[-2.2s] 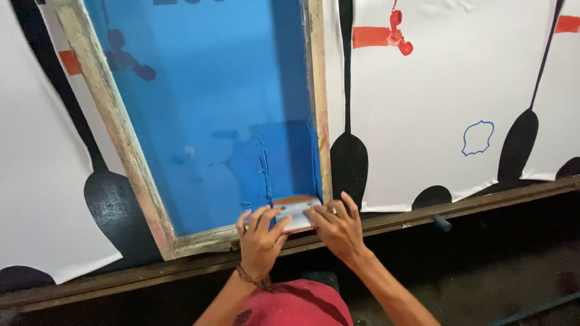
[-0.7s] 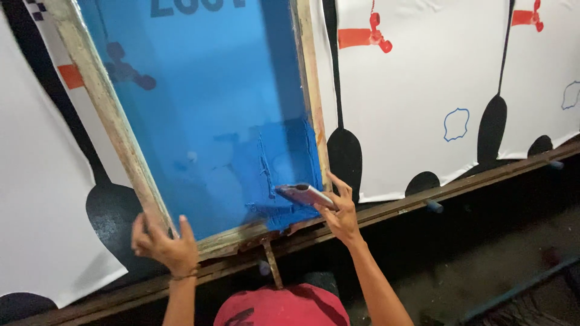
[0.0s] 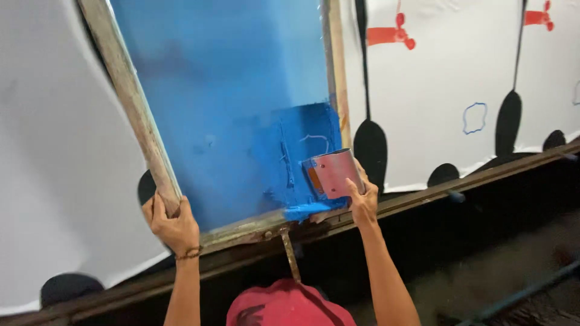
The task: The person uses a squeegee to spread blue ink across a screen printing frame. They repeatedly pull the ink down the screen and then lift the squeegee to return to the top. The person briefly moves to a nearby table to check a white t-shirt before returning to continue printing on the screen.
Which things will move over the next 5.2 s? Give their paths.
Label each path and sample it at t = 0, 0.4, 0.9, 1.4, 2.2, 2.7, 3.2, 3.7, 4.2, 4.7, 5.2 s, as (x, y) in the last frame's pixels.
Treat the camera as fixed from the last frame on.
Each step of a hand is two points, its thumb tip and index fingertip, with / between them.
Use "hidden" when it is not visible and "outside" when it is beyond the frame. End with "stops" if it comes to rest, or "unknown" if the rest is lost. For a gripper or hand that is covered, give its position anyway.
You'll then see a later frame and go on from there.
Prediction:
wooden screen printing frame with blue mesh: (231, 77) (225, 94) (211, 85) (208, 96) (210, 99) (195, 98) (194, 99) (196, 102) (196, 97) (197, 99) (200, 97)
metal-handled squeegee with orange blade: (333, 175) (325, 185) (312, 189) stops
left hand: (182, 200)/(164, 192) (165, 212)/(143, 205) (152, 213)/(127, 203) (156, 217)/(130, 206) (159, 217)/(137, 205) (161, 216)/(139, 207) (153, 221)/(138, 211) (156, 225)/(139, 211) (156, 222)/(141, 213) (154, 222)/(140, 210) (160, 220)/(138, 212)
right hand: (344, 180)/(341, 171) (341, 187)/(338, 174) (326, 191)/(322, 191) (327, 194)/(324, 192) (330, 194)/(334, 175) (331, 193)/(334, 175) (328, 194)/(326, 180) (329, 194)/(325, 182) (331, 194)/(325, 183) (330, 194)/(324, 184) (328, 194)/(327, 180)

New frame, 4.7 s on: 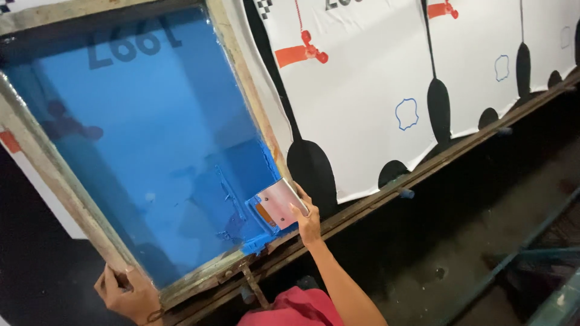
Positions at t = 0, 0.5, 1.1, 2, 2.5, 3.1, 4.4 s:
wooden screen printing frame with blue mesh: (145, 145) (148, 142) (152, 140) (156, 139) (159, 139) (161, 135) (158, 141)
metal-handled squeegee with orange blade: (278, 205) (278, 205) (273, 195) (276, 196) (276, 198) (274, 198) (273, 229)
left hand: (125, 270)/(108, 262) (131, 268)/(107, 264) (134, 258)/(105, 255) (131, 258)/(105, 254) (131, 259)/(101, 256) (132, 259)/(107, 253) (257, 247)/(264, 233)
right hand: (291, 204)/(285, 196) (291, 205)/(288, 192) (286, 192)/(284, 173) (281, 199)/(276, 188) (284, 201)/(276, 196) (282, 202)/(276, 197) (292, 225)/(282, 219)

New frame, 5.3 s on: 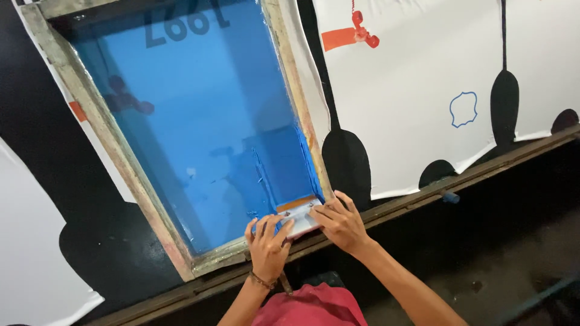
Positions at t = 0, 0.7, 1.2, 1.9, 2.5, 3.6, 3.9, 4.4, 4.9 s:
wooden screen printing frame with blue mesh: (199, 118) (199, 118) (199, 118) (202, 116) (204, 119) (206, 131) (209, 129) (205, 127) (202, 126)
metal-handled squeegee with orange blade: (300, 216) (293, 190) (301, 219) (307, 200) (310, 200) stops
left hand: (283, 238)/(292, 223) (284, 212)/(283, 200) (285, 238)/(293, 226) (174, 229)/(173, 245) (170, 238)/(168, 255) (171, 240)/(172, 252) (171, 242)/(151, 234) stops
right hand: (324, 215)/(310, 211) (315, 192)/(304, 188) (326, 220)/(312, 216) (318, 204)/(316, 197) (322, 204)/(319, 187) (324, 202)/(320, 193) (323, 203)/(320, 200) stops

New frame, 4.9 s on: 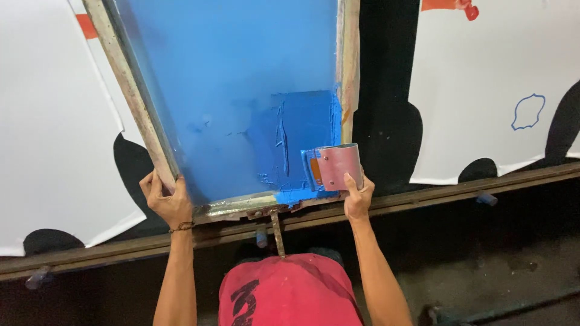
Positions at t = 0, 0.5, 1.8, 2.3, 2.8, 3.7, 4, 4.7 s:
metal-handled squeegee with orange blade: (335, 168) (335, 168) (335, 169) (314, 147) (313, 164) (314, 165) (317, 190) (315, 160)
left hand: (180, 177)/(158, 165) (179, 177)/(157, 164) (180, 178)/(157, 165) (288, 168)/(278, 146) (305, 185)/(307, 176) (307, 186)/(306, 175) (307, 205)/(309, 196) (310, 182)/(306, 169)
right hand: (343, 173)/(341, 169) (342, 174)/(342, 170) (340, 173)/(339, 170) (324, 161)/(325, 149) (335, 178)/(323, 167) (340, 177)/(325, 167) (338, 201)/(328, 189) (341, 170)/(327, 161)

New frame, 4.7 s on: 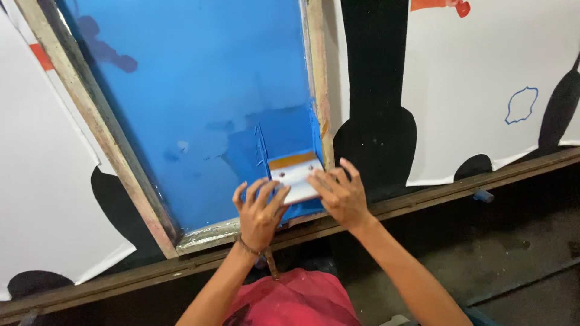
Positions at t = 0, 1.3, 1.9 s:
metal-handled squeegee with orange blade: (296, 177) (317, 185) (321, 178)
left hand: (293, 202)/(287, 188) (165, 207)/(141, 199) (161, 206)/(148, 199)
right hand: (324, 185)/(310, 177) (325, 189)/(323, 181) (332, 184)/(330, 173)

